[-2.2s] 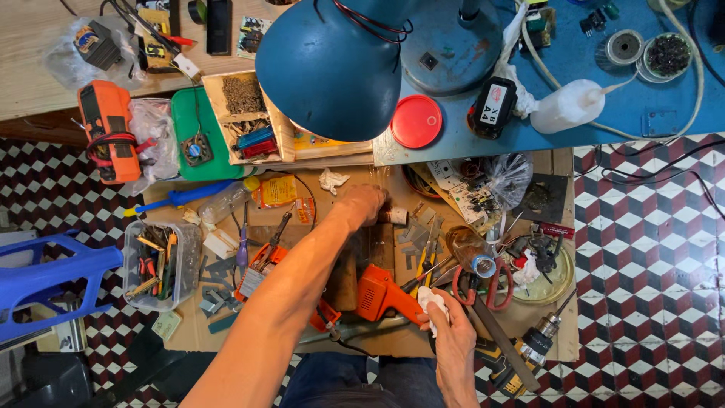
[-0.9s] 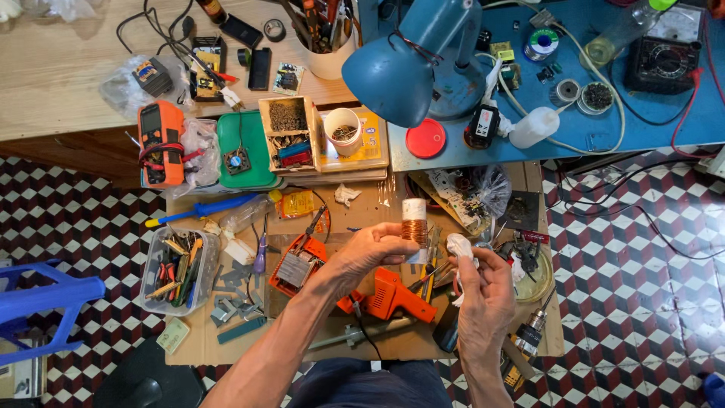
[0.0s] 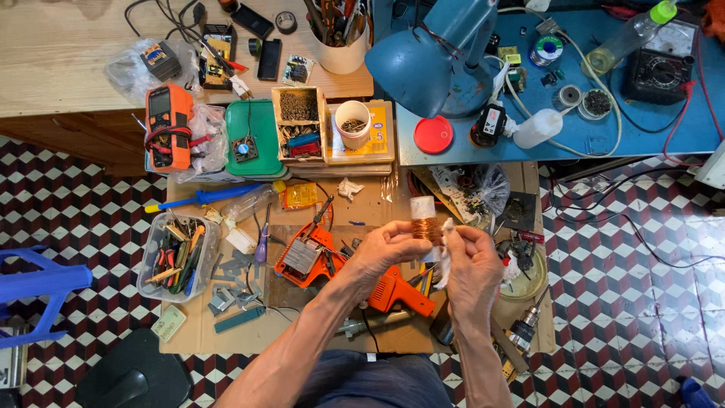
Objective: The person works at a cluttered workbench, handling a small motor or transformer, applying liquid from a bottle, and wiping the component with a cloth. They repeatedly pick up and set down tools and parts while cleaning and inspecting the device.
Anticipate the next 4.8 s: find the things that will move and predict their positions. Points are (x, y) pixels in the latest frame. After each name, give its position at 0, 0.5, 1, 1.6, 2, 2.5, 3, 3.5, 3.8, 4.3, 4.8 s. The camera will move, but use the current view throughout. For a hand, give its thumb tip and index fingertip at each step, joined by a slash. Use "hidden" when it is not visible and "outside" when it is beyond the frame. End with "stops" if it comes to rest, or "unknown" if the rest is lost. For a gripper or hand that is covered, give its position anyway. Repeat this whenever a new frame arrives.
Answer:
white spool of copper wire: (425, 228) (412, 216) (414, 153) (529, 111) (576, 66) (555, 90) (534, 101) stops
crumpled white tissue: (445, 252) (461, 258) (452, 272) (459, 285) (467, 272) (478, 282) (514, 256) (413, 263) (385, 232) (381, 252) (391, 249)
left hand: (424, 245)/(422, 230) (403, 225)/(416, 225) (415, 176)/(402, 153) (529, 132)/(520, 97) (572, 83)/(572, 56) (541, 105)/(554, 63) (451, 192)/(458, 187) (398, 305)/(395, 288) (354, 389)/(357, 390) (326, 377)/(327, 377) (325, 378)/(323, 373)
right hand: (453, 235)/(453, 230) (471, 232)/(473, 226) (459, 248)/(458, 244) (470, 271)/(469, 271) (482, 268)/(479, 267) (490, 276)/(486, 274) (529, 239)/(531, 233) (412, 267)/(416, 257) (386, 231)/(388, 226) (384, 249)/(382, 248) (399, 244)/(393, 242)

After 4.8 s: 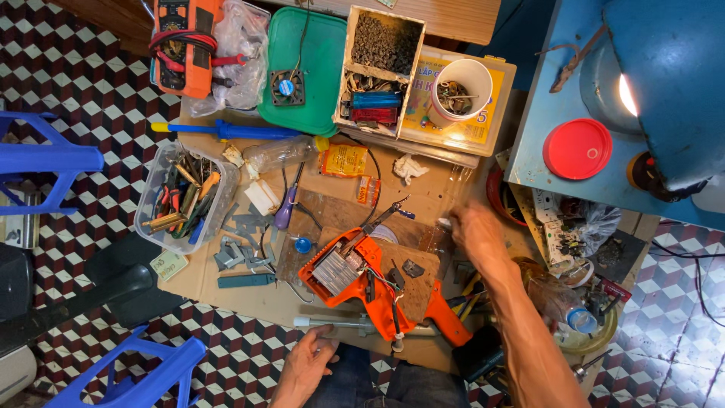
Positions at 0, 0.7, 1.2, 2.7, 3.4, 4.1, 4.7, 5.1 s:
crumpled white tissue: (444, 223) (494, 270) (504, 278) (496, 215) (481, 207) (466, 170) (456, 201) (446, 199)
left hand: (334, 344)/(331, 332) (469, 273)/(471, 248) (504, 311)/(505, 289) (459, 362)/(449, 305) (452, 361)/(446, 311) (434, 347)/(423, 298) stops
right hand: (457, 221)/(449, 214) (526, 288)/(508, 261) (510, 284)/(507, 274) (493, 221)/(507, 211) (484, 212)/(490, 205) (469, 172)/(471, 165) (463, 202)/(458, 200) (454, 197)/(452, 192)

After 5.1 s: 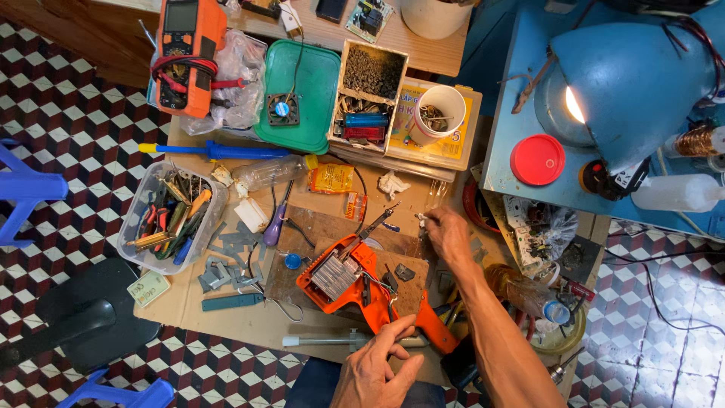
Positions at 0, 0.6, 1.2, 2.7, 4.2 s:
crumpled white tissue: (423, 220) (425, 235) (414, 237) (484, 330) (440, 257)
left hand: (417, 358)/(405, 311) (420, 361)/(417, 318) (426, 357)/(421, 317) (487, 357)/(501, 325) (325, 301)/(319, 286)
right hand: (430, 218)/(428, 213) (428, 238)/(430, 230) (418, 247)/(418, 239) (485, 321)/(481, 308) (436, 261)/(444, 254)

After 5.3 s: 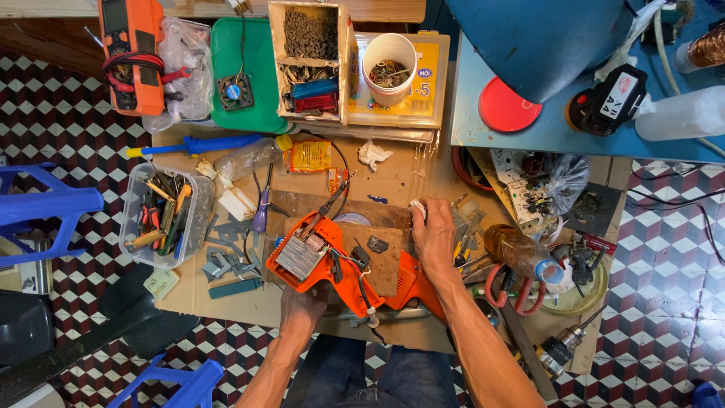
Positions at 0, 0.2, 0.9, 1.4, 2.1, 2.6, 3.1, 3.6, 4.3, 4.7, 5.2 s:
crumpled white tissue: (417, 207) (434, 198) (426, 217) (422, 215) (442, 188) (422, 210) (418, 196) (418, 203) (481, 244) (520, 293) (520, 315)
orange soldering gun casing half: (415, 284) (415, 284) (415, 284) (415, 284) (415, 284) (415, 284) (415, 284) (415, 284) (454, 264) (448, 271) (448, 271)
left hand: (324, 284)/(319, 276) (321, 282)/(317, 274) (318, 290)/(313, 280) (317, 287)/(312, 275) (305, 291)/(302, 266) (282, 295)/(260, 263) (333, 273)/(322, 245) (351, 243)/(339, 212) (450, 274)/(450, 255) (460, 191)/(454, 186) (457, 191)/(450, 183)
right hand: (416, 208)/(422, 201) (432, 198)/(438, 194) (425, 221)/(431, 216) (423, 219)/(430, 213) (439, 193)/(449, 191) (422, 213)/(430, 207) (419, 198)/(414, 191) (426, 202)/(422, 198) (485, 246)/(487, 243) (527, 301)/(524, 294) (530, 324)/(522, 314)

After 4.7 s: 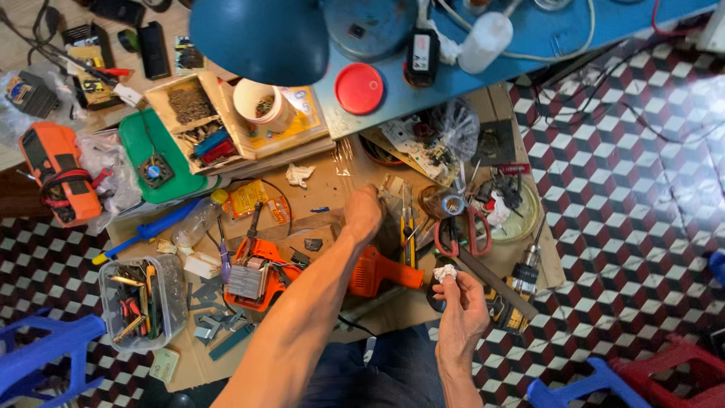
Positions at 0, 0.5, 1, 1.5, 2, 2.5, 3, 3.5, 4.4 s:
crumpled white tissue: (444, 273) (454, 293) (447, 285) (438, 281) (413, 252) (396, 273) (429, 259) (405, 283) (461, 295)
E-shaped grey metal plate: hidden hidden hidden (383, 193) (400, 236) (381, 293) (398, 289) (388, 296) (265, 374)
left hand: (379, 200)/(374, 198) (377, 201)/(370, 196) (370, 203)/(359, 201) (370, 203)/(363, 200) (384, 234)/(381, 223) (384, 289)/(383, 276) (383, 279)/(385, 268) (382, 279)/(384, 269) (398, 245)/(398, 221)
right hand: (449, 278)/(450, 272) (462, 298)/(459, 291) (455, 290)/(452, 283) (448, 284)/(444, 277) (420, 262)/(425, 248) (395, 280)/(400, 270) (433, 266)/(433, 252) (407, 288)/(409, 274) (473, 308)/(464, 290)

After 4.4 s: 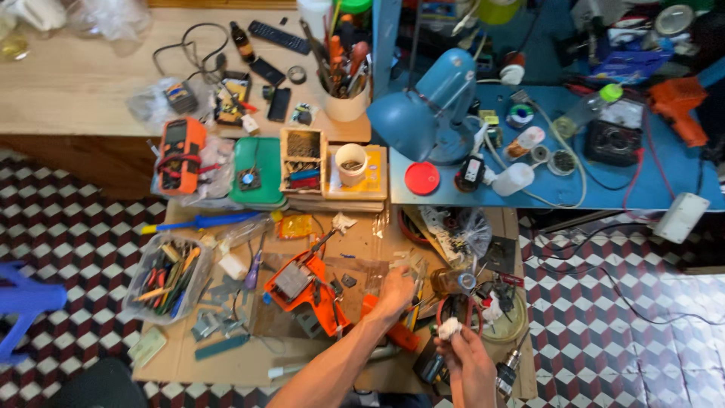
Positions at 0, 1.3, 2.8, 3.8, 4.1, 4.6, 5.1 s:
crumpled white tissue: (450, 329) (404, 288) (507, 283) hidden hidden hidden hidden
plastic bottle of amber liquid: (452, 282) (452, 282) (452, 282) (449, 251) (477, 252) (495, 285) (401, 315)
left hand: (409, 281)/(410, 267) (407, 302)/(397, 281) (438, 284)/(435, 283) (382, 317)/(372, 301) (377, 313)/(371, 299) (374, 334)/(375, 328) (276, 333)/(269, 327)
right hand: (458, 338)/(452, 327) (416, 302)/(408, 287) (509, 281)/(516, 274) (437, 258)/(455, 240) (468, 257)/(477, 248) (479, 286)/(487, 274) (386, 334)/(394, 302)

